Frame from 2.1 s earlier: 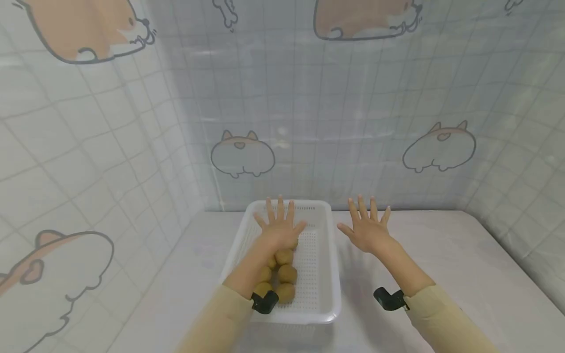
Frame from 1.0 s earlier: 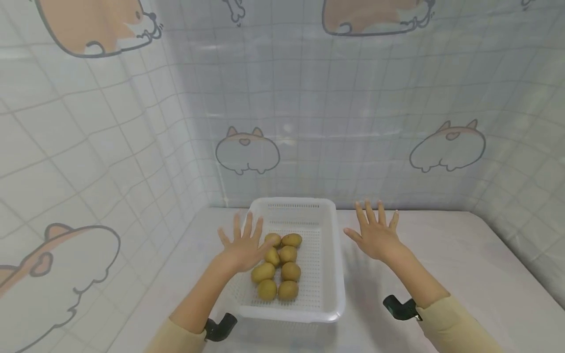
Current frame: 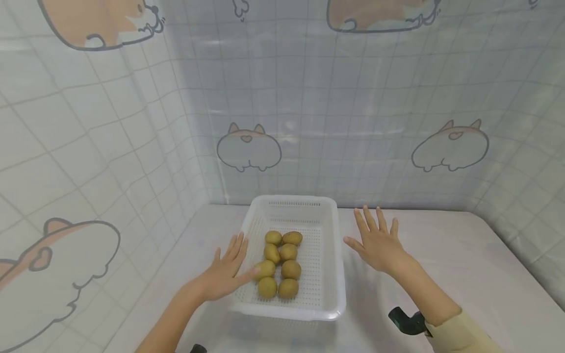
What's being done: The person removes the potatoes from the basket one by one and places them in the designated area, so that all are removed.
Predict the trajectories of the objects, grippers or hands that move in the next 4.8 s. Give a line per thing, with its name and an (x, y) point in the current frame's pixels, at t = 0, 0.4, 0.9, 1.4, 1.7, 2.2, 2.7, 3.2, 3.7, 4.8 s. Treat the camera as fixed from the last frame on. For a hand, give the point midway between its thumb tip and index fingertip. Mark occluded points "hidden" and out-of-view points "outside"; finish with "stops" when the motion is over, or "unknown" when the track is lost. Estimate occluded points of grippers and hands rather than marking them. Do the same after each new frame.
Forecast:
left hand: (242, 255) (237, 269) (234, 278) unknown
right hand: (345, 225) (342, 228) (341, 234) (319, 239) (307, 239) (298, 236) (279, 234) (257, 230) (251, 236) (262, 251)

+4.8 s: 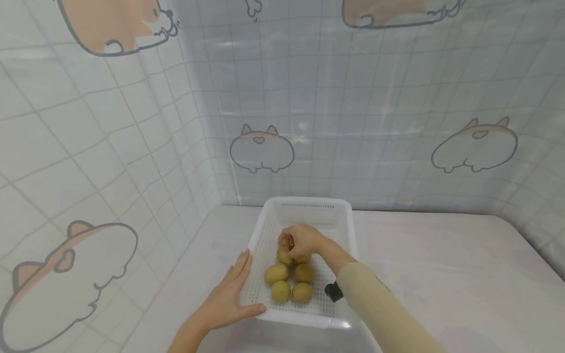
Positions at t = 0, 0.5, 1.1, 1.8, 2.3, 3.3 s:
slender yellow potato: (284, 257) (284, 257) (284, 256) (284, 246) (279, 235) (293, 220)
right hand: (275, 253) (276, 260) (275, 260) (275, 251) (270, 241) (280, 224)

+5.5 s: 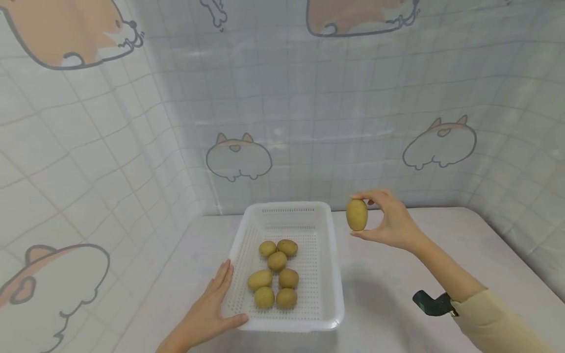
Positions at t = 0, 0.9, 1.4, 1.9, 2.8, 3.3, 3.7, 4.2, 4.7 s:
slender yellow potato: (357, 214) (377, 220) (379, 226) (373, 240) (362, 247) (357, 245) (355, 245) (353, 244) (350, 249)
right hand: (347, 218) (368, 225) (369, 231) (364, 245) (354, 251) (349, 247) (348, 247) (347, 246) (357, 238)

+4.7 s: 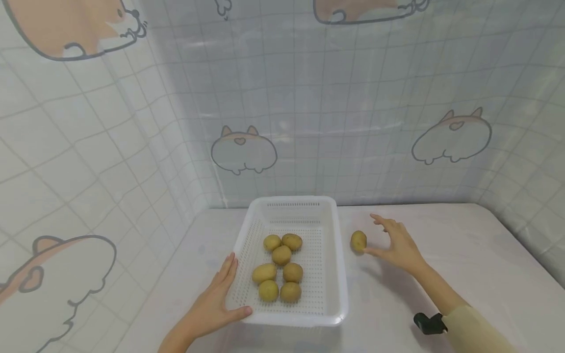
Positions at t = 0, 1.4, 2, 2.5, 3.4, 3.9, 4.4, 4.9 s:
right hand: (362, 235) (327, 222) (299, 218) (271, 220) (245, 240) (247, 248) (245, 258) (245, 269)

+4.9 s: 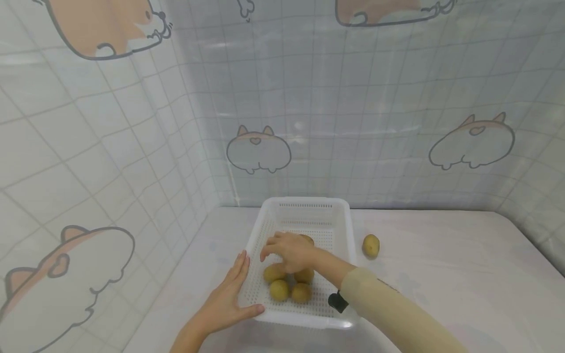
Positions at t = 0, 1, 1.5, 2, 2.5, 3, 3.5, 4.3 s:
plump pale yellow potato: (275, 273) (277, 275) (279, 275) (276, 250) (276, 224) (287, 216) (310, 208) (347, 202)
right hand: (258, 267) (269, 276) (271, 278) (268, 253) (266, 228) (278, 219) (302, 212) (341, 206)

